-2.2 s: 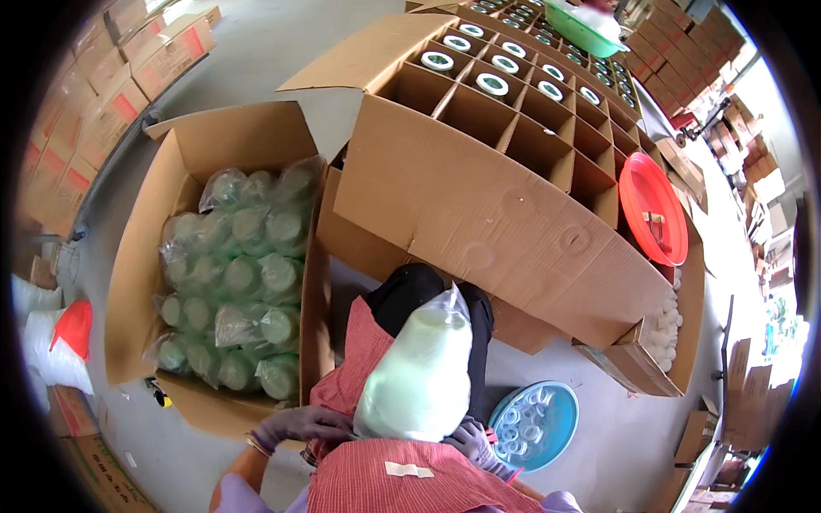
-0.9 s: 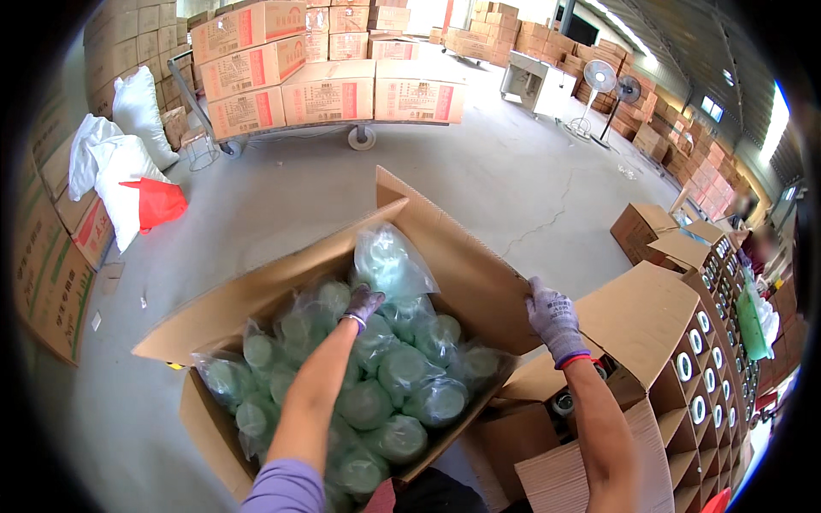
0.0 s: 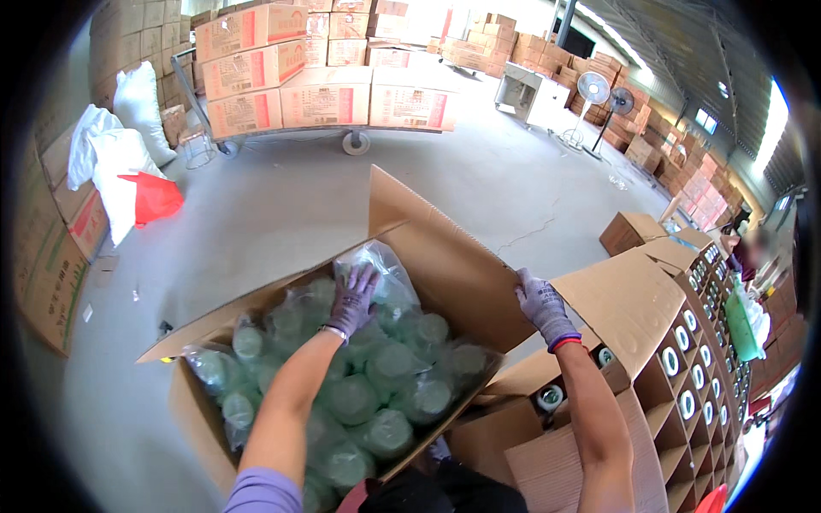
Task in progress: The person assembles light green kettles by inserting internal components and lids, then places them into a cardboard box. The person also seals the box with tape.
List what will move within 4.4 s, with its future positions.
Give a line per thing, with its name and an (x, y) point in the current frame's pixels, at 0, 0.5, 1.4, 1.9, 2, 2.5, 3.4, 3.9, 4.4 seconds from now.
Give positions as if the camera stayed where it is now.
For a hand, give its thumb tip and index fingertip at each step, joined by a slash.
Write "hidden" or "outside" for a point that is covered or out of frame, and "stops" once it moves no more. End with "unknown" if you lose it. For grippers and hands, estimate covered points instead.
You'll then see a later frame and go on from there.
light green kettle in plastic bag: (382, 285) (292, 346) stops
large cardboard box of bagged kettles: (336, 353) (341, 336) (345, 348) (319, 370) (306, 377) (293, 361) (296, 325) (302, 303) (299, 315)
left hand: (374, 301)/(377, 271) (274, 223)/(275, 210) (262, 228)/(252, 203) (272, 370)/(255, 337) (216, 441)/(191, 424) (230, 492)/(241, 492) (139, 369)/(138, 353) unknown
right hand: (516, 288)/(520, 281) (526, 273)/(531, 266) (528, 300)/(531, 297) (420, 425)/(428, 391) (414, 433)/(420, 394) (396, 433)/(392, 390) (375, 391)/(371, 342) (378, 391)/(374, 344) (392, 371)/(388, 346)

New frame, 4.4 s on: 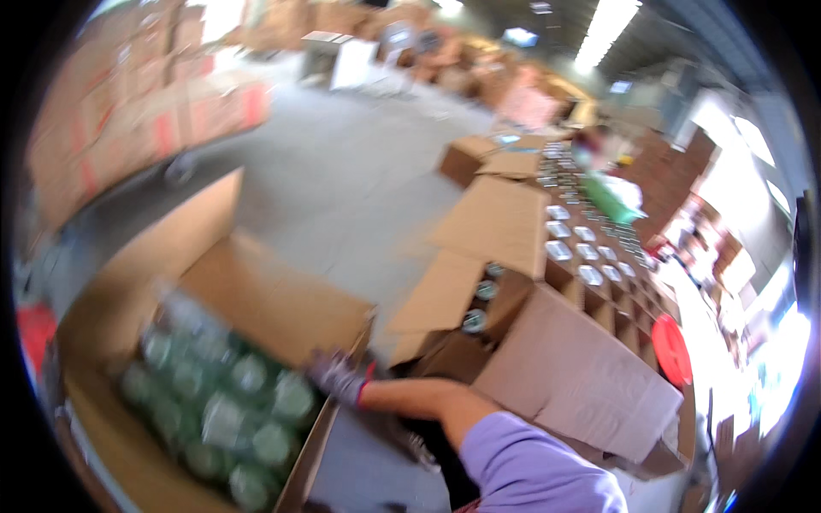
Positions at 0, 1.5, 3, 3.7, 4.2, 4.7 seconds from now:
large cardboard box of bagged kettles: (212, 378) (236, 378) (211, 325) (189, 296) (172, 314) (176, 329)
left hand: (56, 376)/(46, 360) (209, 425)/(182, 406) (136, 349)/(130, 328) (147, 333)/(139, 333) (171, 354)/(148, 335) (157, 491)/(158, 501)
right hand: (319, 378)/(301, 359) (337, 394)/(322, 356) (339, 330)/(343, 319) (235, 291)/(250, 257) (191, 319)/(183, 297) (194, 298)/(186, 274)

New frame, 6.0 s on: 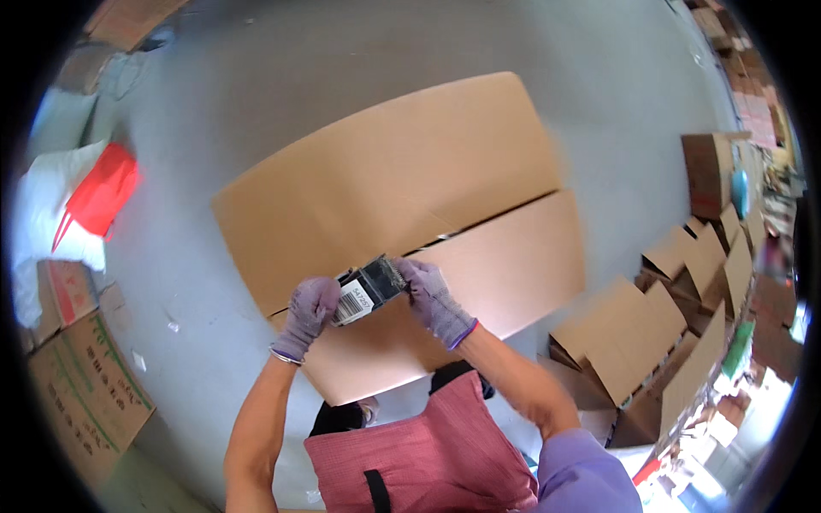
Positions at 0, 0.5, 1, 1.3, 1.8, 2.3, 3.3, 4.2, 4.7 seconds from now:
large cardboard box of bagged kettles: (410, 237) (401, 235) (403, 243) (401, 252) (373, 256) (385, 256) (406, 231) (430, 223) outside
handheld tape dispenser: (364, 290) (497, 217) (300, 328) (288, 328) (237, 342) (271, 319) hidden hidden hidden
left hand: (339, 290)/(335, 291) (500, 207)/(480, 226) (287, 322)/(282, 322) (264, 328)/(262, 330) (233, 342)/(232, 336) (267, 328)/(260, 311) (278, 357)/(281, 346) (270, 332)/(298, 319) (248, 29)/(289, 22)
right hand: (406, 263)/(394, 262) (553, 190)/(553, 193) (551, 159)/(552, 169) (450, 211)/(492, 195) (360, 266)/(403, 240) (369, 286)/(391, 248) (566, 169)/(564, 175) (596, 151)/(588, 163) unknown

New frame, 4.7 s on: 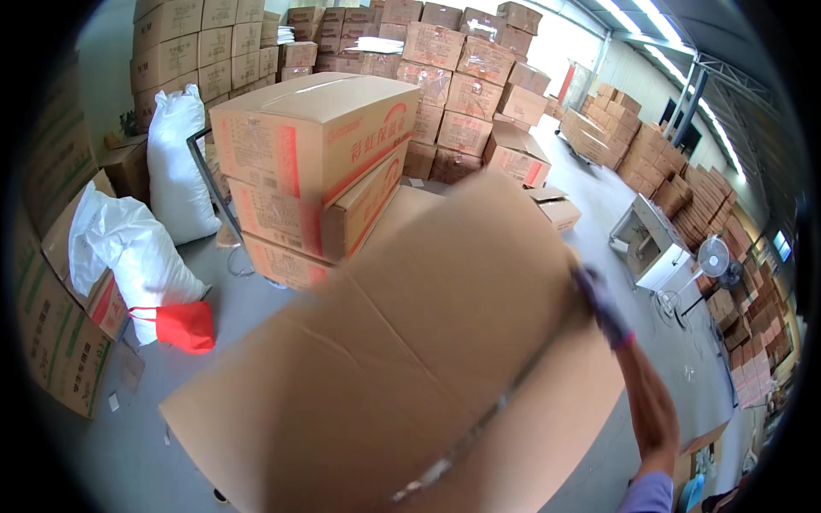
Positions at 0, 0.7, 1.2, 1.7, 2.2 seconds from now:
large cardboard box of bagged kettles: (410, 372) (440, 215) (437, 205) (441, 139) (441, 139)
left hand: (331, 418)/(352, 418) (341, 307)/(340, 319) (359, 268)/(367, 275) (268, 130)/(270, 121) (291, 138)/(290, 135)
right hand: (577, 276)/(575, 285) (480, 306)/(501, 279) (489, 300)/(510, 270) (350, 131)/(373, 135) (344, 125)/(360, 120)

